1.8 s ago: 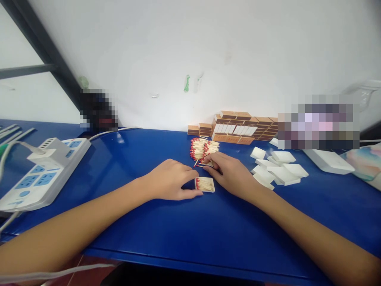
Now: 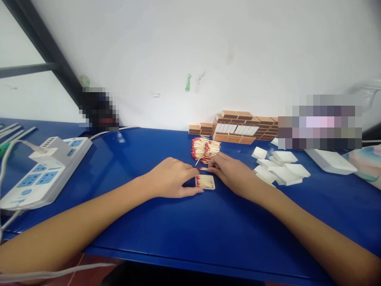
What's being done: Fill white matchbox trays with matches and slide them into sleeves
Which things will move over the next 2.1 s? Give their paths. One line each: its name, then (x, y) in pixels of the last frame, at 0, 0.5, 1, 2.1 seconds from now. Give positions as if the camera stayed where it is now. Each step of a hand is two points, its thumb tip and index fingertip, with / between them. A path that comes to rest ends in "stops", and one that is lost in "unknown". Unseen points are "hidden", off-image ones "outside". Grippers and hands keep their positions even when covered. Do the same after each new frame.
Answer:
small bunch of red-tipped matches: (205, 168) (207, 171) (210, 173) (210, 175)
right hand: (210, 168)/(212, 170) (212, 170)/(215, 173) (216, 173)/(218, 178) (217, 174)/(219, 178)

